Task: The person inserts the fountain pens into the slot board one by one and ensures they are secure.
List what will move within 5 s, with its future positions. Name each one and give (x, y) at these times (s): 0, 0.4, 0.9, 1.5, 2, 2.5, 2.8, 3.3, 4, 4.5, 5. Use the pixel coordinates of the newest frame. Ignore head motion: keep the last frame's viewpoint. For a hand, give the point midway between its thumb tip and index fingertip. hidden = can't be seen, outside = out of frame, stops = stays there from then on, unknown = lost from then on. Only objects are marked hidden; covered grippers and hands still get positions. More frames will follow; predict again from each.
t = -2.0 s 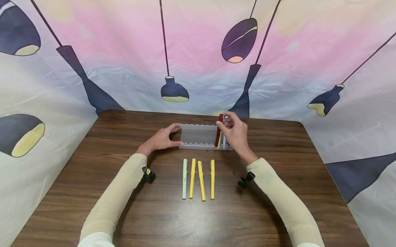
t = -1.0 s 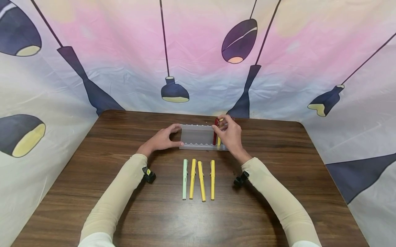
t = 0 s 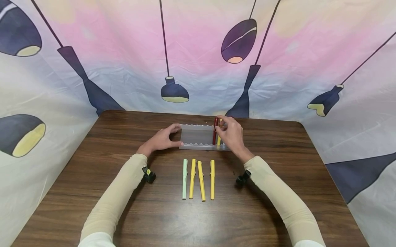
yellow fountain pen: (213, 180) (213, 180) (213, 180) (213, 180) (213, 180) (213, 179) (213, 180) (214, 179) (216, 178) (215, 169) (215, 156)
right hand: (212, 121) (212, 121) (214, 128) (208, 152) (206, 162) (205, 163) (204, 165) (205, 165) (206, 161) (208, 152) (211, 141)

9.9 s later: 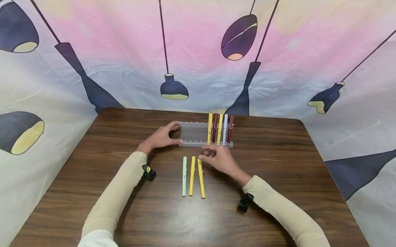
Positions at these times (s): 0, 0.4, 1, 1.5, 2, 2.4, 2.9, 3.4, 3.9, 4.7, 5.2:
yellow fountain pen: (201, 178) (201, 178) (201, 178) (202, 178) (203, 175) (205, 170) (206, 164) (206, 152) (207, 138) (206, 127) (205, 126)
right hand: (195, 154) (192, 161) (191, 163) (192, 164) (194, 160) (197, 156) (198, 149) (199, 137) (201, 124) (201, 114) (199, 114)

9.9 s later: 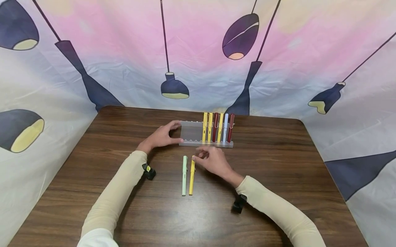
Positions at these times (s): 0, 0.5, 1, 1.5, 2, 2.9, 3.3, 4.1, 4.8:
yellow fountain pen: (192, 175) (192, 175) (192, 175) (193, 175) (196, 170) (201, 155) (201, 146) (201, 130) (201, 126)
right hand: (189, 155) (187, 159) (185, 159) (186, 160) (188, 155) (194, 140) (196, 132) (195, 116) (195, 113)

